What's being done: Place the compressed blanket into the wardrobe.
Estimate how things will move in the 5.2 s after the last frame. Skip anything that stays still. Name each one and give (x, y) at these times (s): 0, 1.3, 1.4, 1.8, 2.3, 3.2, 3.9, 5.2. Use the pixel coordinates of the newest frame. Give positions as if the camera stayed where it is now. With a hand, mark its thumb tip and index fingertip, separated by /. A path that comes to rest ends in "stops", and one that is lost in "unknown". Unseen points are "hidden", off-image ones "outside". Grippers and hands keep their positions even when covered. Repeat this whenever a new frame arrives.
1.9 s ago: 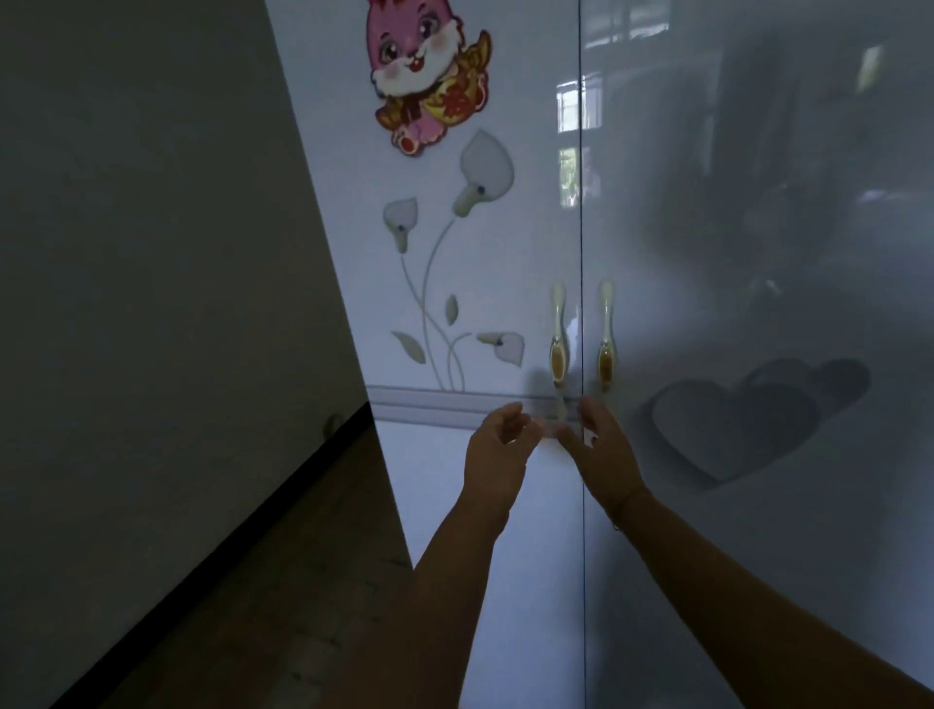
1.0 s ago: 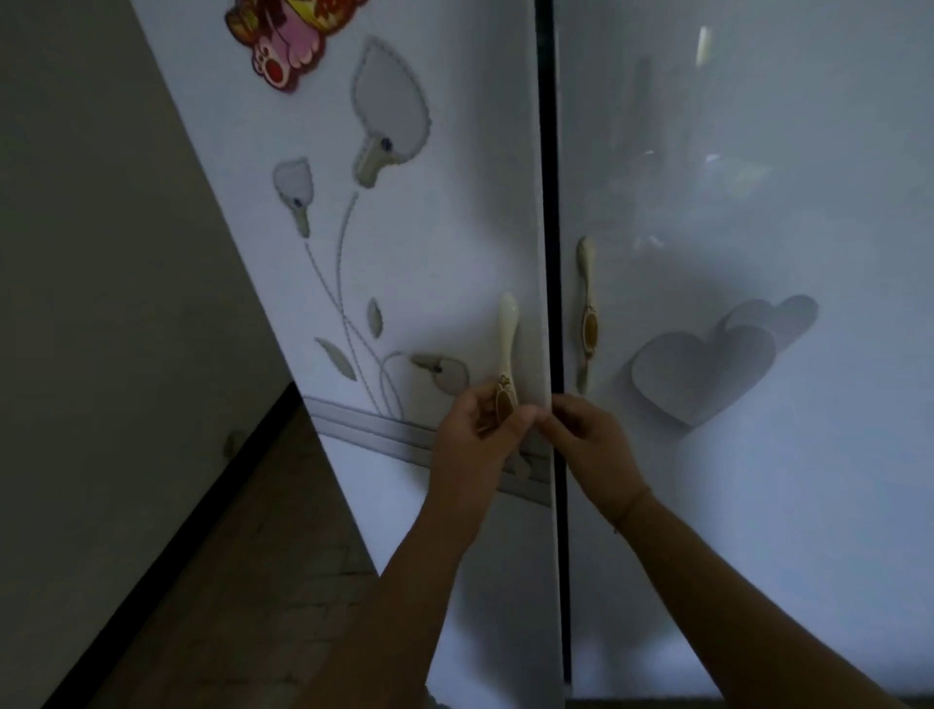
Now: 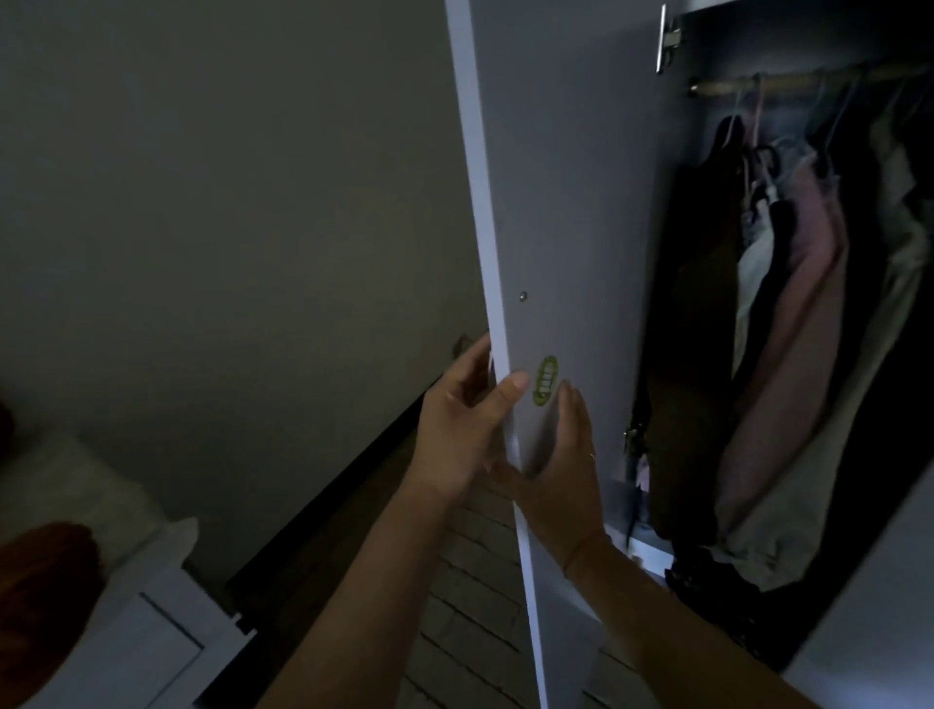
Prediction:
white wardrobe door with flowers and rabbit sticker: (562, 278) (640, 222) (640, 222) (640, 222) hidden hidden hidden hidden
white wardrobe door with grey hearts: (883, 614) outside outside outside hidden hidden hidden hidden
left hand: (521, 379)/(511, 338) outside outside outside outside unknown
right hand: (479, 449)/(563, 377) outside outside outside unknown

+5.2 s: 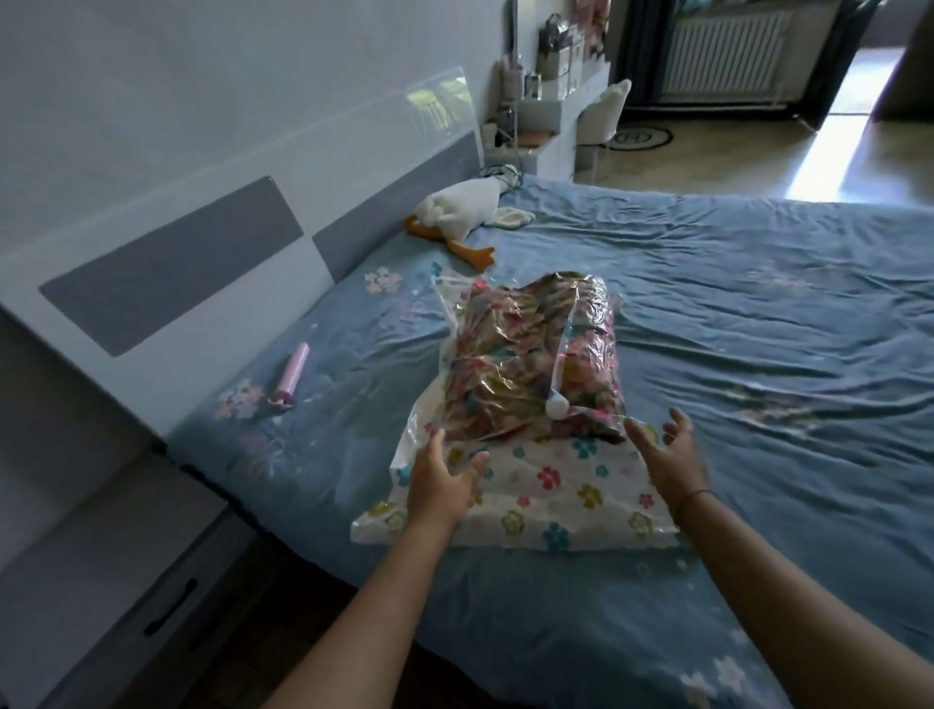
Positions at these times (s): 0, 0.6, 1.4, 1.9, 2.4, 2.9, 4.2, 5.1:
floral blanket in vacuum bag: (525, 395) (525, 395) (532, 384) (529, 439) (603, 479) outside hidden hidden
left hand: (487, 449)/(442, 424) (486, 353)/(452, 353) (496, 361)/(466, 372) (475, 423)/(453, 436) (528, 416)/(505, 423) outside unknown
right hand: (624, 420)/(668, 406) (578, 347)/(626, 345) (574, 357)/(608, 374) (588, 406)/(615, 429) (713, 479)/(736, 528) outside unknown

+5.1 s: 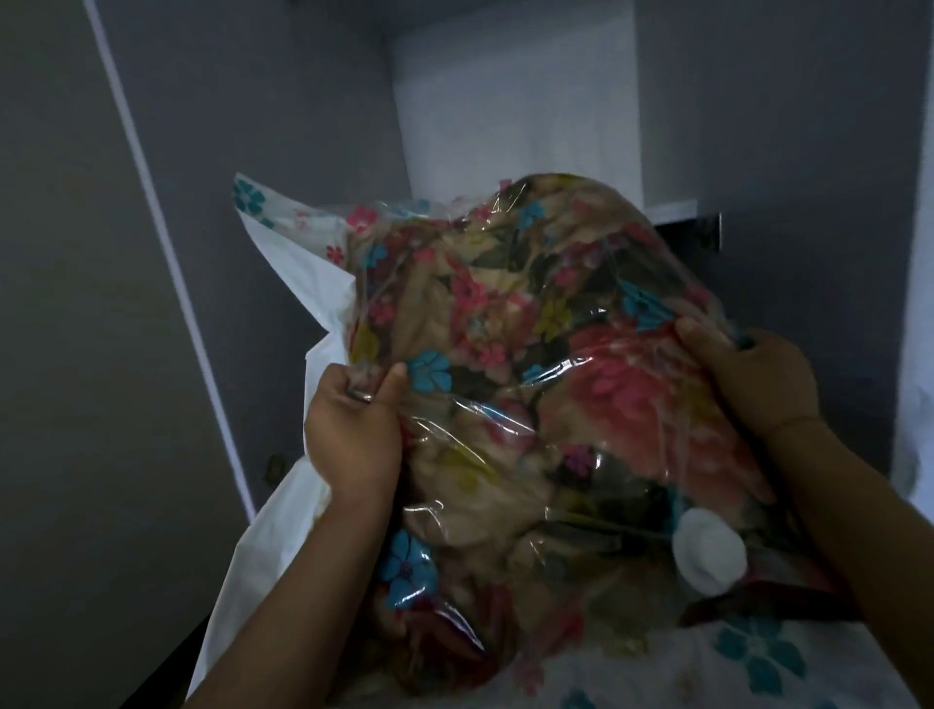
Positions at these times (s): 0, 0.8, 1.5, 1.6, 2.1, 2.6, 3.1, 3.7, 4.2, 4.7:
floral blanket in vacuum bag: (540, 439) (516, 233) (497, 221) (497, 223) (500, 206) (502, 195) (512, 194) (513, 194) (530, 192) (539, 196)
left hand: (395, 360)/(374, 400) (421, 190)/(416, 206) (542, 241)/(516, 175) (542, 255)/(525, 186) (528, 204)/(519, 148) (473, 207)/(491, 170) (541, 197)/(532, 164) (518, 221)/(515, 193) (538, 185)/(545, 180) (499, 217)/(484, 196)
right hand: (672, 322)/(704, 360) (562, 122)/(599, 140) (554, 134)/(591, 139) (555, 134)/(593, 138) (501, 224)/(533, 144) (535, 191)/(562, 134) (529, 179)/(551, 149) (573, 203)/(582, 169) (560, 198)/(584, 174) (580, 198)/(605, 175)

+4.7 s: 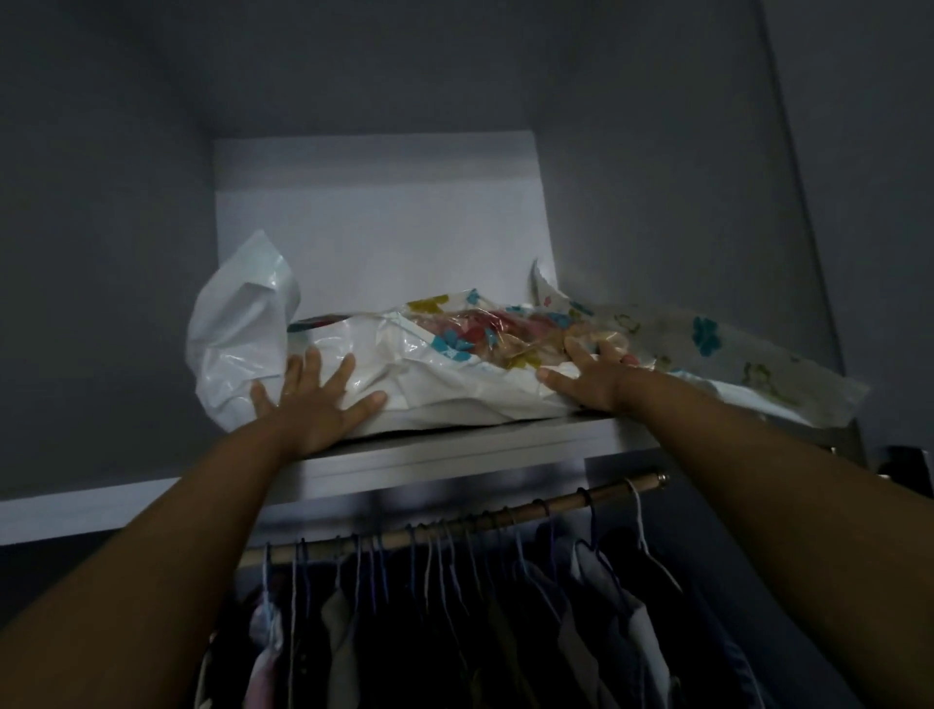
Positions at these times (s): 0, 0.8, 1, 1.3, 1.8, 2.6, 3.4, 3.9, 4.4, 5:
floral blanket in vacuum bag: (467, 363) (466, 401) stops
left hand: (380, 397)/(350, 352) outside unknown
right hand: (538, 372)/(568, 336) outside unknown

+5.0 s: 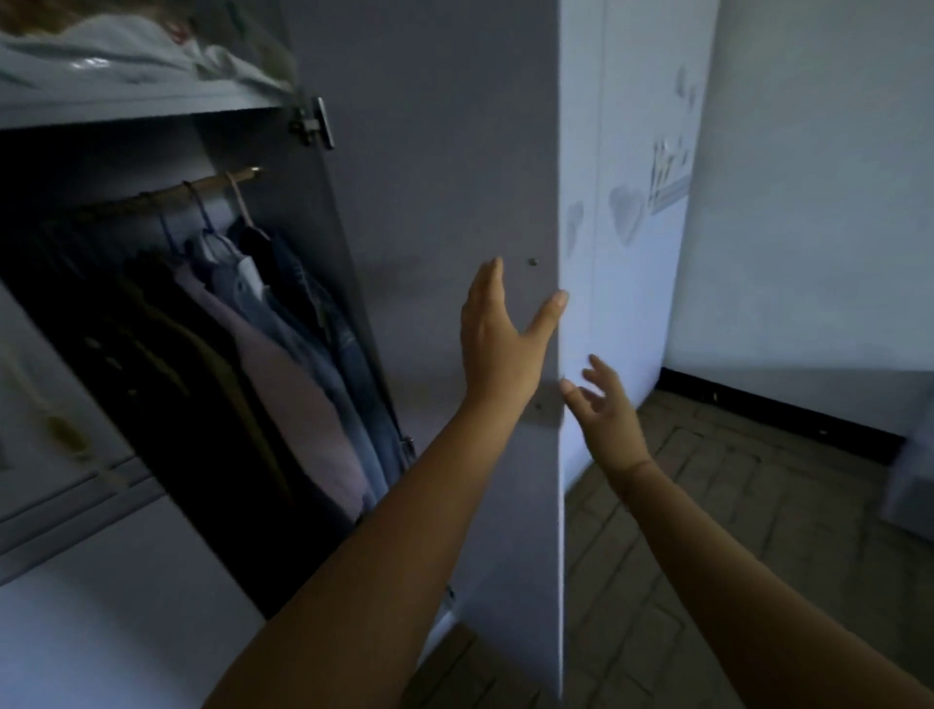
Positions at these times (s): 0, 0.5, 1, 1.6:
white wardrobe door with grey hearts: (452, 263) (443, 281) (258, 363) (244, 345)
left hand: (558, 291)/(494, 254) (508, 309)/(450, 271) (143, 384)/(116, 360) (90, 379)/outside
right hand: (561, 384)/(584, 358) (517, 407)/(500, 400) (232, 467)/(245, 484) (159, 433)/(173, 439)

